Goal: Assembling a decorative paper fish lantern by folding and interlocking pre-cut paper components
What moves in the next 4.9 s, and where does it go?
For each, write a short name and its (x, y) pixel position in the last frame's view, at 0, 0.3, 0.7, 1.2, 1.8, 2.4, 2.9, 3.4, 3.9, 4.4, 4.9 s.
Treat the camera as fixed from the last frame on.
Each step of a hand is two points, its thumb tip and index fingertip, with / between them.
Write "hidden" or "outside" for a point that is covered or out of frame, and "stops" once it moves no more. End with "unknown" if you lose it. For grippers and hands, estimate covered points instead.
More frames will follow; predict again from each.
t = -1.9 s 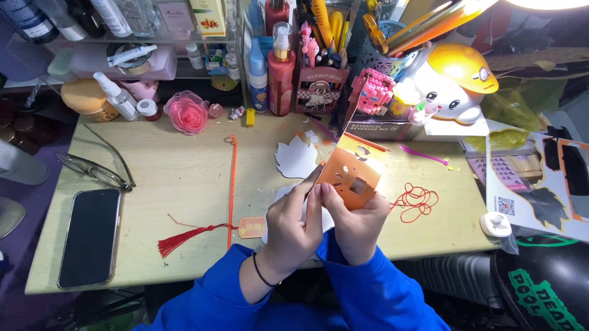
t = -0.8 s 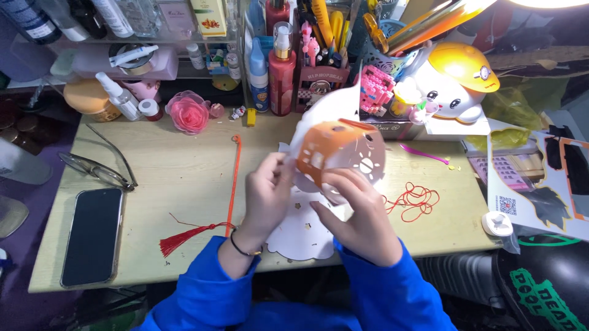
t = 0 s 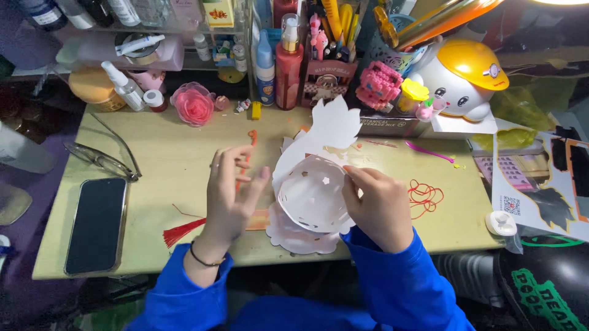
orange paper lantern ring with attached fish panel: (315, 184) (305, 197) (308, 198) (309, 201) (307, 201) (318, 169) (337, 157) (339, 171) (314, 158) (259, 136) (249, 132)
flat paper goldfish panel: (302, 237) (302, 237) (302, 237) (302, 237) (302, 237) (302, 237) (302, 237) (302, 237) (302, 237) (302, 237) (317, 216)
left hand: (267, 171)/(249, 148) (284, 183)/(287, 179) (292, 179)/(296, 183) (292, 179)/(293, 182) (298, 176)/(303, 180) (253, 128)/(261, 122) (286, 150)/(285, 145) (292, 158)/(303, 160) (291, 166)/(288, 127) (240, 139)/(220, 116) (221, 139)/(211, 119)
right hand: (348, 175)/(342, 171) (330, 187)/(323, 175) (323, 183)/(315, 174) (328, 183)/(327, 180) (328, 184)/(324, 178) (337, 155)/(346, 171) (332, 155)/(330, 147) (332, 150)/(333, 136) (335, 144)/(334, 130) (333, 176)/(339, 161) (350, 246)/(334, 232)

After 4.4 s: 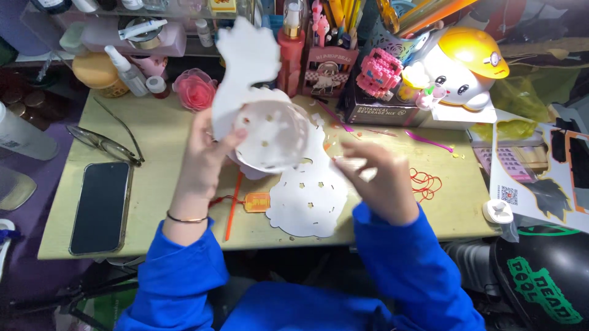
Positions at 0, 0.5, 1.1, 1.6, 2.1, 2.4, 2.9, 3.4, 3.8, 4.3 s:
orange paper lantern ring with attached fish panel: (262, 124) (252, 120) (269, 140) (277, 154) (279, 158) (279, 159) (277, 162) (276, 168) (283, 207) (297, 80)
flat paper goldfish panel: (306, 193) (320, 198) (445, 144) (423, 153) (429, 166) (421, 167) (429, 149) (314, 198) (309, 178) (309, 146)
left hand: (244, 126)/(223, 105) (225, 127)/(215, 107) (246, 139)/(240, 108) (259, 142)/(265, 112) (264, 137)/(271, 115) (265, 135)/(273, 116) (266, 133)/(275, 118) (286, 138)/(289, 124) (292, 158)/(290, 136) (293, 156)/(281, 124)
right hand: (335, 165)/(341, 150) (350, 234)/(335, 220) (493, 161)/(491, 144) (470, 161)/(470, 150) (477, 149)/(484, 136) (471, 155)/(476, 132) (482, 134)/(500, 108) (299, 182)/(295, 191) (274, 195)/(262, 156) (337, 166)/(358, 141)

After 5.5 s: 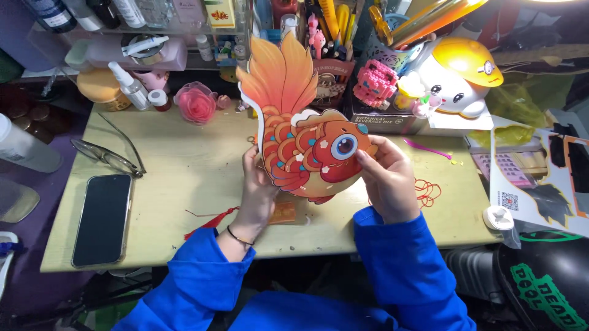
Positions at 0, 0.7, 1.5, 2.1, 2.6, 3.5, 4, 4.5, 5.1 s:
orange paper lantern ring with attached fish panel: (285, 124) (306, 144) (301, 153) (310, 144) (316, 134) (315, 158) (307, 175) (304, 148) (299, 153)
flat paper goldfish panel: (308, 149) (300, 218) (292, 207) (301, 186) (297, 175) (324, 195) (328, 204) (340, 155) (325, 167)
left hand: (292, 174)/(265, 144) (283, 193)/(260, 137) (261, 194)/(259, 130) (267, 186)/(262, 136) (244, 172)/(260, 143) (200, 98)/(258, 115) (330, 170)/(331, 156) (316, 145)/(277, 88) (297, 163)/(292, 155)
right hand: (359, 152)/(359, 135) (351, 202)/(371, 198) (348, 207)/(363, 207) (357, 196)/(377, 198) (352, 177)/(370, 183) (366, 173)/(382, 167) (352, 178)/(362, 169) (337, 155)/(339, 142) (317, 180)/(329, 168)

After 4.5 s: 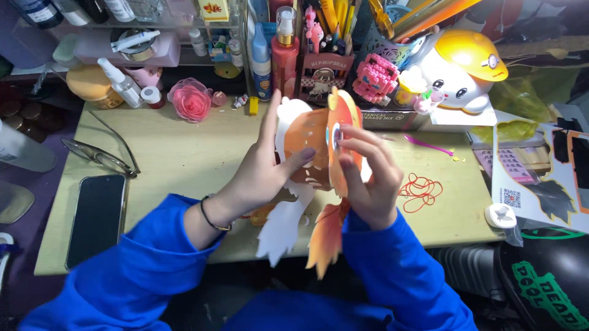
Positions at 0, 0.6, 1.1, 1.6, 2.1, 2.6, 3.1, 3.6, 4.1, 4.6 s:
orange paper lantern ring with attached fish panel: (304, 149) (298, 154) (296, 150) (289, 151) (289, 148) (297, 146) (296, 144) (302, 140) (309, 141) (311, 141)
flat paper goldfish panel: (341, 156) (325, 167) (318, 166) (321, 167) (321, 161) (324, 156) (324, 153) (331, 151) (339, 150) (340, 150)
left hand: (316, 146)/(275, 85) (297, 164)/(291, 156) (299, 166)/(301, 134) (307, 162)/(267, 91) (297, 140)/(258, 98) (311, 143)/(265, 94) (308, 138)/(266, 90) (315, 144)/(269, 92) (317, 149)/(271, 92) (317, 152)/(275, 95)
right hand: (338, 156)/(340, 143) (317, 180)/(329, 168) (314, 175)/(323, 164) (316, 166)/(326, 146) (324, 166)/(330, 147) (327, 165)/(332, 144) (327, 166)/(329, 147) (335, 158)/(335, 153) (344, 164)/(345, 157) (342, 167)/(345, 162)

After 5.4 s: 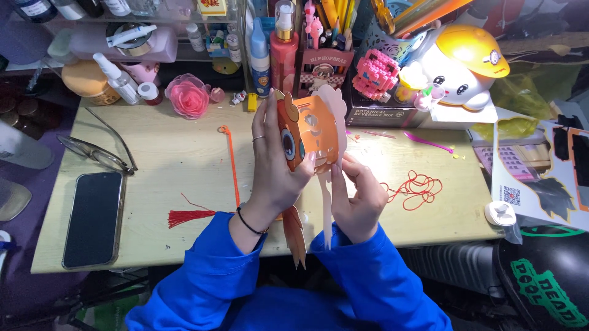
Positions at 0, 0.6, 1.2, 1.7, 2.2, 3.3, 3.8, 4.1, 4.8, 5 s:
orange paper lantern ring with attached fish panel: (306, 136) (313, 146) (320, 154) (320, 146) (317, 141) (317, 145) (314, 144) (313, 135) (322, 140) (326, 136)
flat paper goldfish panel: (336, 147) (342, 163) (349, 167) (347, 163) (340, 158) (342, 162) (338, 162) (343, 151) (363, 142) (366, 137)
left hand: (314, 154)/(271, 90) (314, 156)/(285, 92) (318, 161)/(298, 101) (320, 157)/(294, 91) (315, 152)/(293, 100) (313, 151)/(296, 103) (303, 146)/(291, 101) (312, 179)/(280, 98) (344, 193)/(299, 95) (303, 205)/(298, 90)
right hand: (337, 167)/(340, 163) (353, 157)/(345, 163) (357, 166)/(347, 174) (357, 163)/(346, 171) (355, 142)/(342, 156) (353, 144)/(343, 160) (354, 145)/(341, 160) (365, 152)/(348, 126) (367, 144)/(359, 162) (369, 145)/(362, 161)

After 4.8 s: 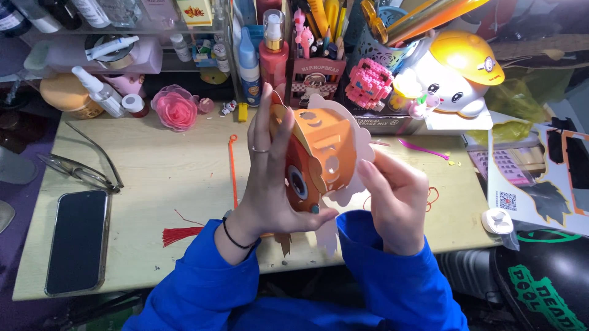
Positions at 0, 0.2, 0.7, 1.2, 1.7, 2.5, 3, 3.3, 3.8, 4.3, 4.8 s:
orange paper lantern ring with attached fish panel: (315, 158) (319, 155) (305, 167) (302, 184) (306, 187) (309, 183) (309, 185) (309, 183) (309, 181) (303, 167) (310, 164)
flat paper goldfish panel: (357, 158) (360, 152) (333, 143) (332, 154) (338, 154) (338, 146) (337, 147) (333, 147) (332, 142) (330, 134) (329, 131)
left hand: (339, 213)/(289, 115) (295, 236)/(287, 110) (294, 158)/(287, 141) (301, 154)/(298, 154) (318, 151)/(320, 155) (314, 147)/(317, 153) (307, 146)/(314, 151) (304, 146)/(311, 151) (306, 142)/(314, 144) (296, 123)/(305, 133) (286, 107)/(285, 112)
right hand: (362, 161)/(354, 178) (364, 161)/(357, 177) (353, 160)/(342, 141) (342, 146)/(335, 150) (345, 152)/(331, 155) (353, 148)/(338, 146) (349, 151)/(335, 147) (344, 150)/(332, 150) (341, 143)/(330, 142) (348, 140)/(338, 133) (338, 141)/(331, 130)

